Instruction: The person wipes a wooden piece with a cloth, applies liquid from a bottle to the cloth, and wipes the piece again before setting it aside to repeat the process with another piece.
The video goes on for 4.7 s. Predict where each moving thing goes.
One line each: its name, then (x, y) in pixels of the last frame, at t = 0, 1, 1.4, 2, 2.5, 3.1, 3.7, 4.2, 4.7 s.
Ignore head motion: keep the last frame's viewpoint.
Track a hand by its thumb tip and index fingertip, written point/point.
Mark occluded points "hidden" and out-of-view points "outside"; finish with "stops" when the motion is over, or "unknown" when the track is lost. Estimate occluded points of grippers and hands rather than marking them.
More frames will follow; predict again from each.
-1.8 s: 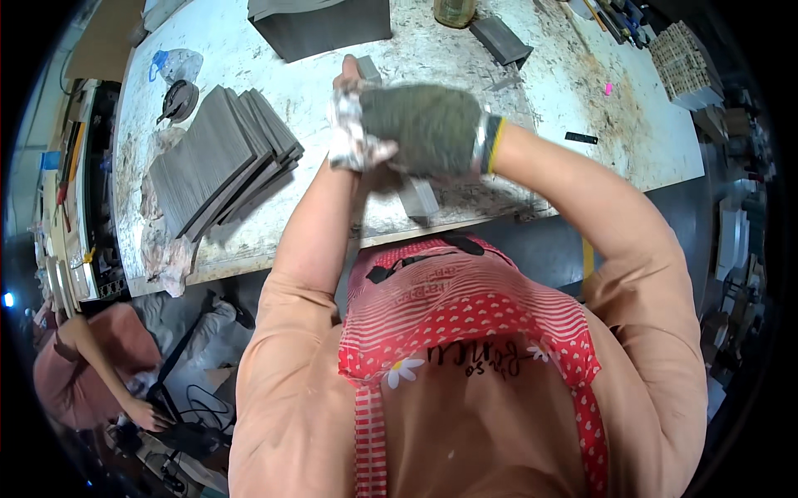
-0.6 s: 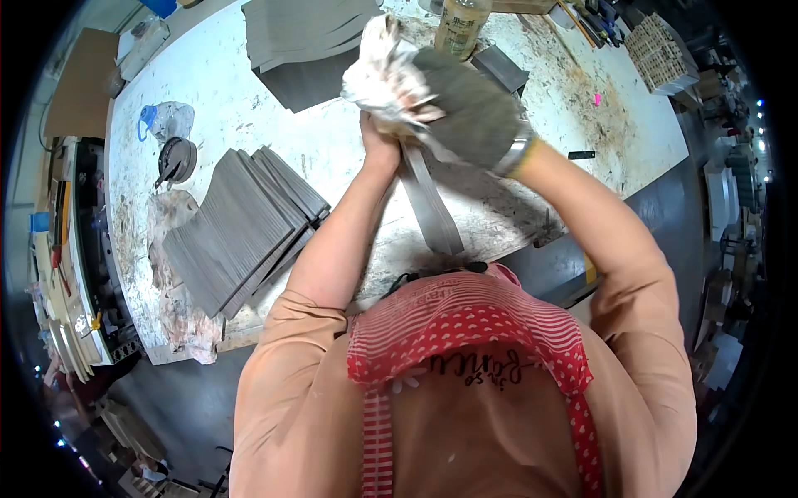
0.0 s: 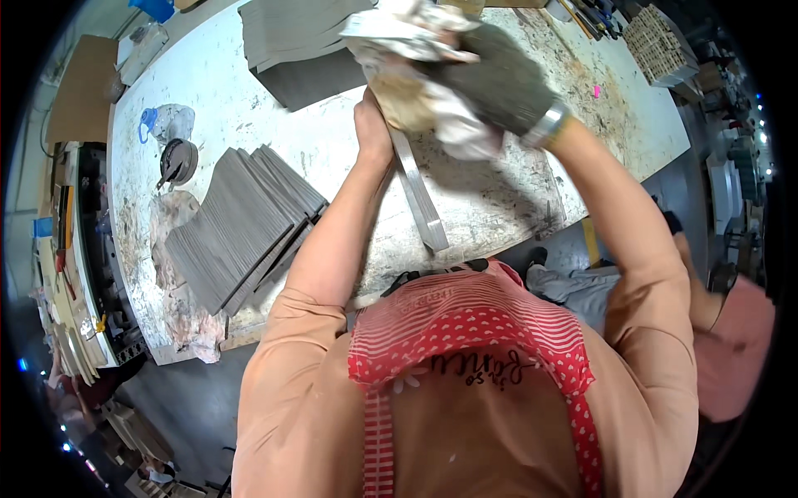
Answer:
stained white cloth: (414, 72) (487, 195) (489, 180) (470, 127) (506, 143) (428, 112) (469, 122) (440, 165) (500, 115)
curved grey wooden panel: (409, 172) (418, 168) (464, 230) (445, 226) (444, 223) (413, 226) (412, 218) (418, 248) (194, 223)
left hand: (368, 83)/(398, 81) (332, 96)/(366, 106) (472, 303)/(458, 242) (439, 259)/(450, 219) (405, 246)/(427, 212) (338, 203)/(382, 189) (375, 222)/(370, 194) (385, 246)/(394, 215) (121, 235)/(131, 215)
right hand: (427, 93)/(421, 62) (483, 201)/(497, 168) (481, 184)/(484, 163) (489, 159)/(486, 128) (497, 139)/(500, 129) (437, 158)/(435, 132) (483, 126)/(474, 112) (480, 170)/(474, 127) (538, 118)/(543, 83)

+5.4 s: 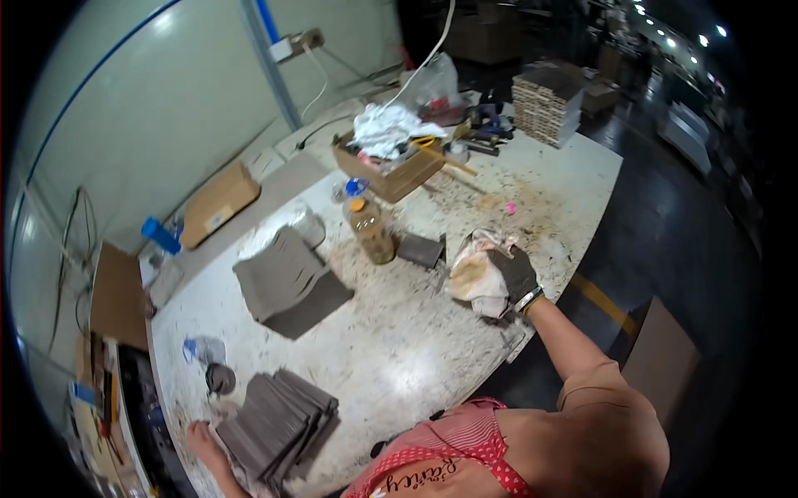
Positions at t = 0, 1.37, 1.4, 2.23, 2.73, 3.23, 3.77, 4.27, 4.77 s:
stained white cloth: (478, 273) (487, 299) (487, 300) (446, 329) (442, 333) (432, 326) (468, 321) (473, 316) (483, 290)
curved grey wooden panel: (309, 308) (309, 308) (309, 308) (309, 308) (309, 308) (309, 308) (309, 308) (318, 302) (426, 346)
left hand: (197, 424)/(198, 424) (247, 265)/(246, 240) (228, 295)/(226, 281) (199, 395)/(205, 396) outside (170, 478)/(164, 468) (269, 333)/(253, 336) (300, 318)/(280, 320) (407, 380)/(393, 362)
right hand: (489, 251)/(490, 248) (490, 280)/(481, 269) (491, 280)/(483, 270) (443, 305)/(435, 303) (446, 313)/(431, 304) (431, 298)/(426, 300) (480, 296)/(469, 291) (476, 309)/(468, 289) (486, 263)/(473, 261)

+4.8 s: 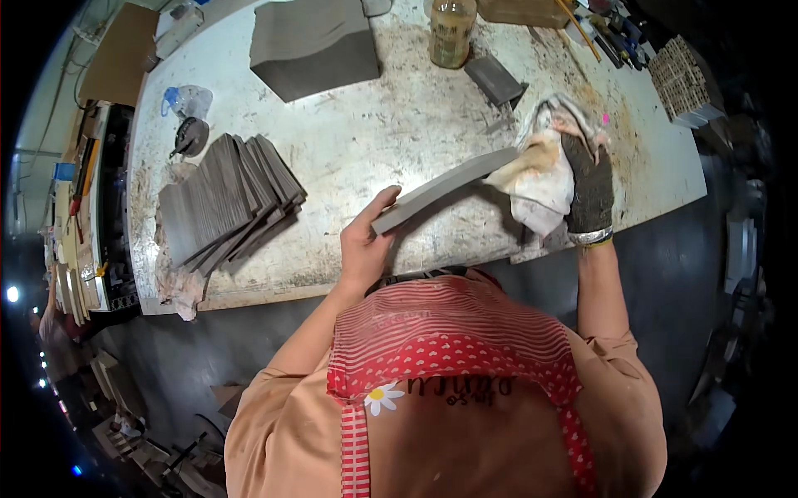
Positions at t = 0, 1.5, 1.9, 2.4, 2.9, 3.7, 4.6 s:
stained white cloth: (544, 172) (457, 155) (425, 154) (475, 120) (481, 154) (339, 150) (352, 229)
curved grey wooden panel: (444, 189) (422, 198) (409, 204) (428, 184) (425, 185) (400, 232) (369, 175)
left hand: (397, 215)/(392, 186) (404, 214)/(407, 191) (404, 210)/(407, 187) (405, 208)/(408, 180) (394, 202)/(399, 183) (342, 131)/(355, 121) (337, 123)/(360, 145)
right hand: (567, 146)/(553, 134) (437, 190)/(445, 157) (410, 190)/(418, 161) (468, 158)/(482, 131) (474, 187)/(500, 154) (373, 197)/(349, 174) (403, 262)/(366, 228)

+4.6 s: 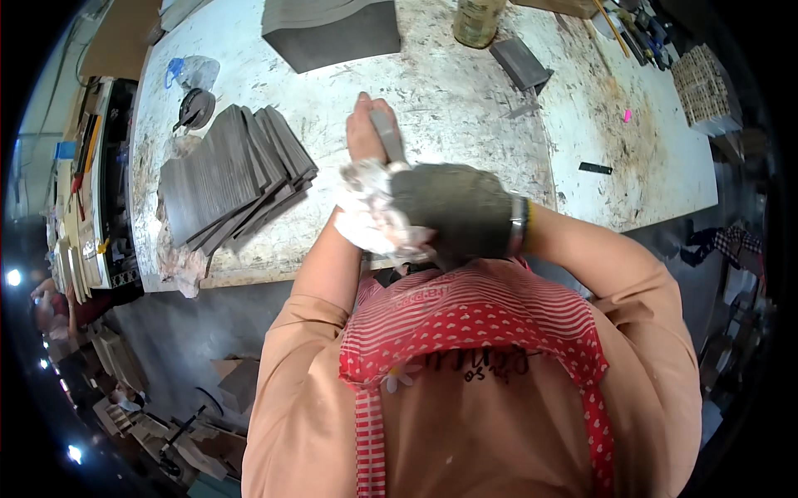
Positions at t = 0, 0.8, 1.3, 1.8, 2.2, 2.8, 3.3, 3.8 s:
stained white cloth: (374, 209) (360, 124) (418, 238) (509, 186) (481, 199) (415, 203) (396, 174) (462, 160)
curved grey wooden panel: (394, 152) (417, 196) (400, 156) (405, 159) (406, 157) (389, 129) (380, 106) (403, 170)
left hand: (361, 94)/(384, 119) (328, 89)/(368, 78) (353, 68)/(379, 94) (354, 64)/(376, 90) (357, 63)/(377, 88) (373, 62)/(382, 81) (369, 65)/(378, 83) (371, 68)/(378, 85)
right hand: (426, 248)/(389, 209) (393, 152)/(362, 123) (446, 251)/(428, 230) (508, 210)/(501, 187) (486, 220)/(471, 188) (432, 226)/(423, 196) (421, 211)/(415, 182) (482, 194)/(464, 157)

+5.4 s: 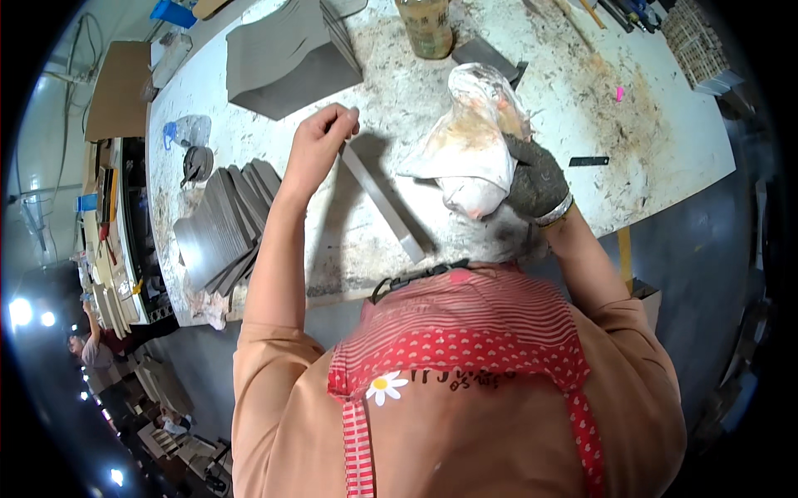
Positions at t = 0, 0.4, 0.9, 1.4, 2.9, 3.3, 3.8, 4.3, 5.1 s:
stained white cloth: (469, 141) (458, 151) (442, 153) (441, 150) (456, 148) (469, 146) (407, 236) (480, 245) (522, 184)
curved grey wooden panel: (380, 202) (395, 214) (392, 199) (392, 199) (392, 199) (392, 199) (367, 185) (391, 202) (398, 236)
plastic bottle with orange cap: (425, 24) (425, 24) (425, 24) (421, 10) (410, 31) (417, 38) stops
left hand: (351, 110)/(353, 128) (324, 124)/(339, 142) (378, 57)/(369, 47) (441, 14)/outside (414, 31)/outside (342, 52)/(323, 26) (353, 133)/(353, 133) (356, 131)/(356, 133) (336, 148)/(343, 149)
right hand: (495, 152)/(484, 110) (476, 164)/(471, 119) (458, 157)/(441, 132) (459, 162)/(451, 132) (500, 150)/(473, 129) (505, 141)/(475, 127) (437, 265)/(424, 242) (485, 247)/(473, 215) (550, 176)/(540, 154)

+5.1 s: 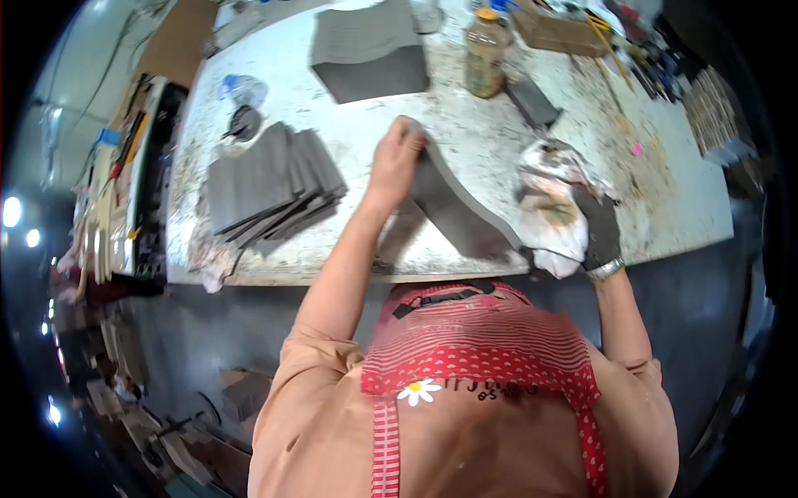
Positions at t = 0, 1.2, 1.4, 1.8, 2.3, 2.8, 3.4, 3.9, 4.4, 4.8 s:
stained white cloth: (552, 207) (477, 175) (506, 188) (540, 147) (433, 188) (479, 217) (447, 205) (471, 189) (541, 186) (458, 243)
curved grey wooden panel: (456, 209) (245, 180) stops
curved grey wooden panel: (372, 76) (382, 79) (378, 85) (421, 176) (445, 154) (455, 186) (474, 245) (476, 240) (449, 188) (450, 178)
left hand: (420, 124)/(419, 131) (328, 57)/(329, 72) (322, 71)/(322, 79) (381, 83)/(412, 101) (419, 114)/(440, 127) (419, 114)/(443, 133) (425, 113)/(447, 130) (428, 109)/(449, 130) (406, 86)/(433, 105) (413, 79)/(437, 99)
right hand: (577, 204)/(572, 183) (489, 177)/(482, 158) (512, 185)/(504, 164) (548, 141)/(543, 124) (454, 214)/(445, 187) (494, 214)/(475, 194) (480, 222)/(471, 205) (497, 215)/(474, 196) (551, 196)/(547, 169) (492, 276)/(473, 262)

